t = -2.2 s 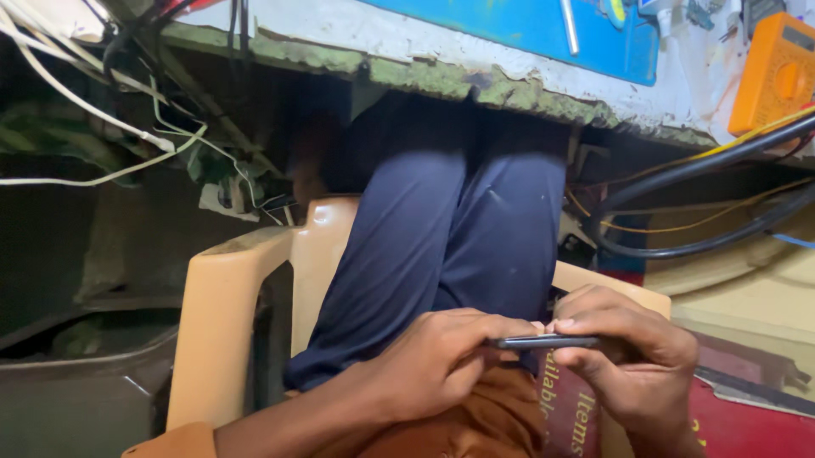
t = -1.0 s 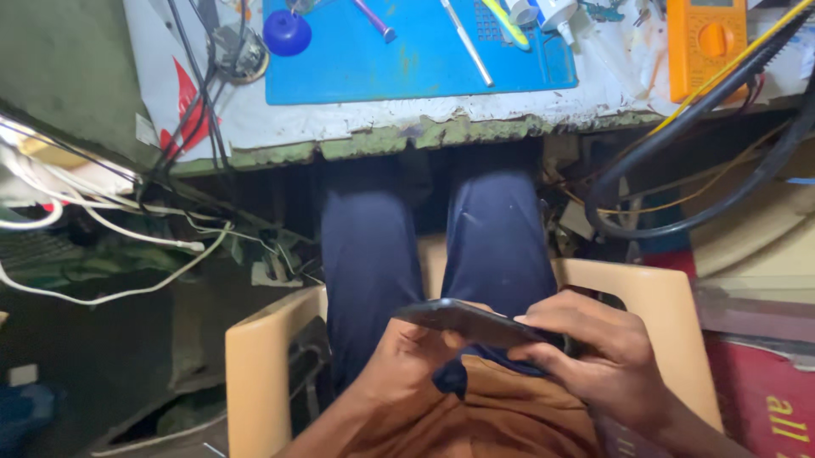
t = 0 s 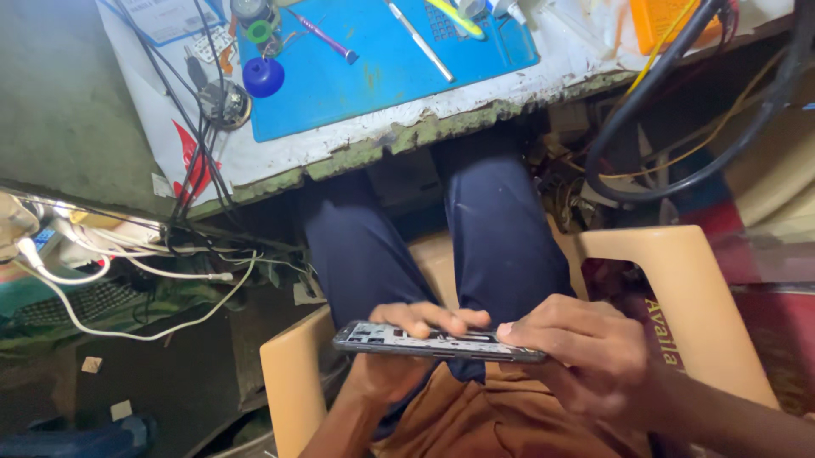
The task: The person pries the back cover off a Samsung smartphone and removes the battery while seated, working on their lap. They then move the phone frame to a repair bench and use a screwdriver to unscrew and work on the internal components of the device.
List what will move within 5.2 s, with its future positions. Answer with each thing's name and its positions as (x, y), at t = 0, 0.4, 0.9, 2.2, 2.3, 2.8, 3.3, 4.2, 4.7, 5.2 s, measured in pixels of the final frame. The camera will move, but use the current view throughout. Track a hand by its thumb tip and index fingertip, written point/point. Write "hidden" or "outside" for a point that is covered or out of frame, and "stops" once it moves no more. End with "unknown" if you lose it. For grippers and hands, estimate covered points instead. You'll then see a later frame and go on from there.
Samsung smartphone with exposed frame: (441, 342) (459, 325) (492, 358) (486, 355) (488, 353) (489, 346) (484, 356) (492, 353) (491, 371) (492, 382)
left hand: (405, 350)/(416, 335) (467, 390)/(474, 337) (450, 366)/(465, 358) (482, 385)/(473, 381) (484, 384)/(473, 380) (469, 378)/(459, 371) (449, 363)/(450, 353) (440, 375)/(433, 359) (485, 408)/(467, 385) (476, 420)/(461, 397)
right hand: (522, 355)/(509, 332) (523, 362)/(502, 329) (529, 386)/(528, 357) (510, 399)/(511, 374) (511, 396)/(508, 372) (524, 367)/(515, 356) (519, 374)/(515, 346) (523, 387)/(519, 347) (520, 399)/(523, 374) (527, 414)/(523, 366)

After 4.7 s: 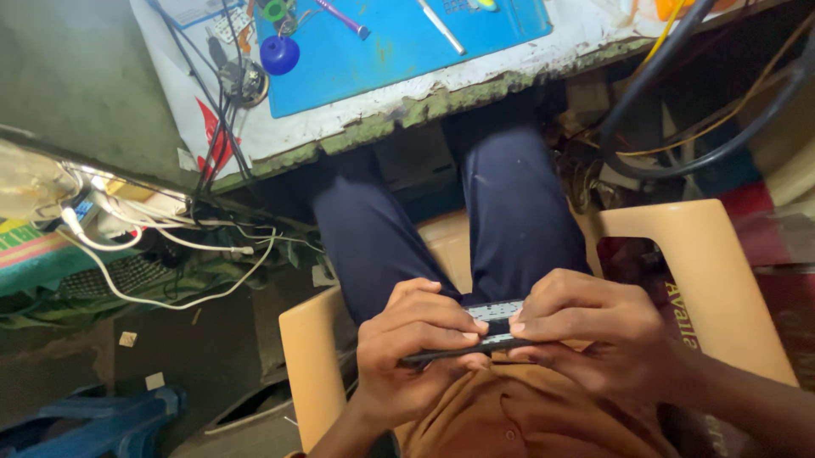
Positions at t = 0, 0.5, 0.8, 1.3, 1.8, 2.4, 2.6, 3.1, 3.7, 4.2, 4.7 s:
Samsung smartphone with exposed frame: (494, 329) (494, 340) (490, 337) (497, 324) (506, 326) (499, 333) (503, 331) (466, 306) (463, 280) (427, 294) (432, 292)
left hand: (487, 364)/(470, 342) (478, 374)/(464, 352) (475, 373)/(458, 343) (490, 353)/(477, 345) (473, 335)/(463, 317) (496, 358)/(479, 346) (484, 349)/(473, 339) (424, 302)/(410, 278) (483, 311)/(436, 233) (429, 289)/(431, 243) (434, 283)/(433, 239)
right hand: (522, 358)/(525, 332) (529, 371)/(525, 325) (536, 367)/(541, 339) (527, 362)/(535, 343) (552, 341)/(549, 311) (532, 350)/(529, 324) (534, 361)/(533, 319) (516, 350)/(500, 315) (518, 329)/(502, 292) (518, 315)/(506, 268) (514, 301)/(489, 294)

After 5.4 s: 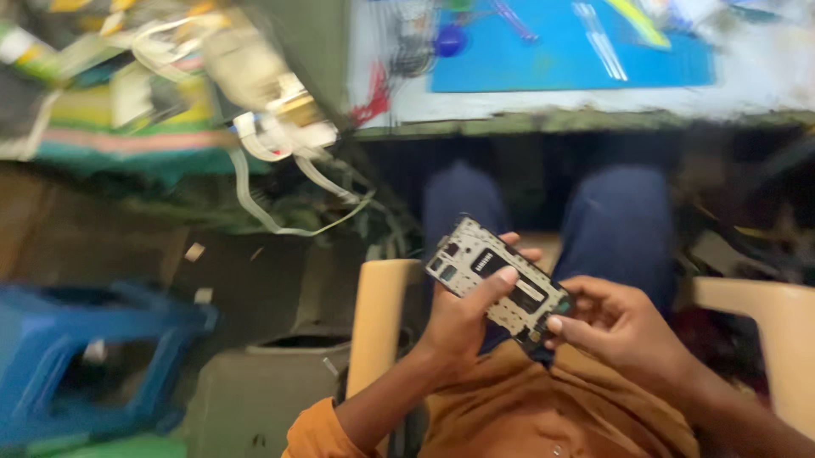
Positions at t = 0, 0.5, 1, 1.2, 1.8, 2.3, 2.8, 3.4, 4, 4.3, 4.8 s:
Samsung smartphone with exposed frame: (499, 282) (298, 298) (290, 263) (275, 254) (268, 253) (265, 258) (269, 254) (269, 254) (274, 259) stops
white charging cable: (316, 176) (316, 176) (310, 167) (304, 165) stops
left hand: (509, 276)/(511, 237) (296, 297)/(290, 277) (294, 262)/(285, 256) (268, 250)/(267, 244) (272, 252)/(266, 243) (272, 255)/(262, 247) (272, 252)/(264, 244) (269, 254)/(266, 245) (277, 255)/(272, 249) (273, 259)/(270, 252) (274, 259)/(266, 254)
right hand: (551, 322)/(539, 302) (347, 229)/(351, 209) (327, 216)/(330, 213) (320, 217)/(320, 214) (314, 216)/(315, 214) (313, 218)/(315, 215) (319, 212)/(316, 203) (312, 203)/(317, 215) (312, 208)/(320, 219) (313, 219)/(315, 224) (314, 217)/(315, 222)

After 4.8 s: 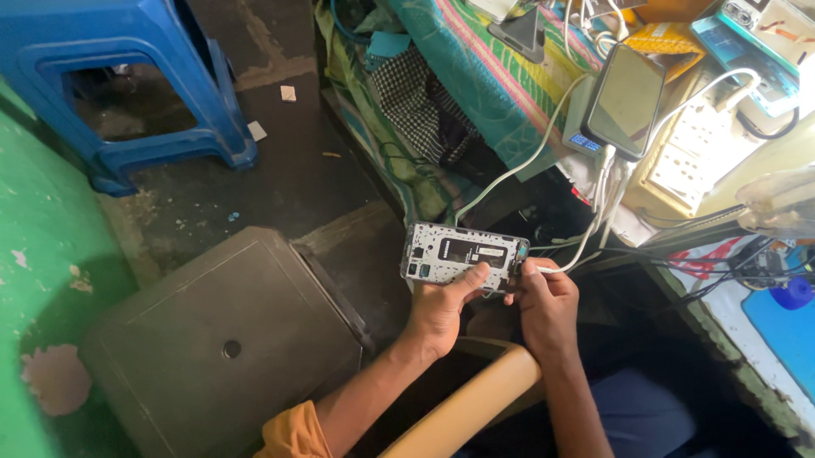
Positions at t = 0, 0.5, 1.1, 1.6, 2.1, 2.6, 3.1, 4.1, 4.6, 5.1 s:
Samsung smartphone with exposed frame: (465, 258) (464, 256) (446, 277) outside outside outside stops
white charging cable: (592, 229) (597, 223) (570, 247) stops
left hand: (483, 269)/(477, 254) (482, 266)/(475, 249) (468, 308)/(467, 276) outside outside outside outside outside outside outside
right hand: (530, 266)/(521, 266) (530, 263)/(519, 262) (539, 300)/(525, 295) outside outside outside outside outside outside outside

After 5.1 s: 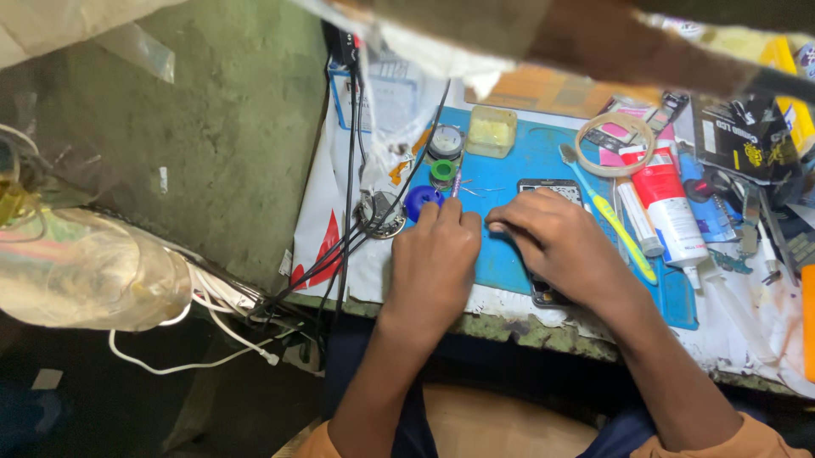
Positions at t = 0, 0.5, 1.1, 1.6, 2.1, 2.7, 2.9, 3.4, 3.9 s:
purple precision screwdriver: (457, 182) (457, 182) (457, 182) (459, 203) (595, 208) (534, 242) (538, 241) (687, 266) (689, 286)
left hand: (458, 244)/(464, 233) (476, 238)/(488, 227) (488, 244)/(480, 237) (475, 262)/(466, 250) (472, 261)/(462, 254) (456, 241)/(458, 235) (457, 242)/(459, 235) (575, 329)/(580, 277) (592, 343)/(596, 289)
right hand: (499, 232)/(498, 220) (506, 226)/(503, 213) (513, 246)/(506, 225) (490, 210)/(456, 199) (581, 215)/(592, 189) (523, 256)/(536, 232) (529, 253)/(543, 232) (674, 263)/(692, 262) (674, 281)/(699, 281)

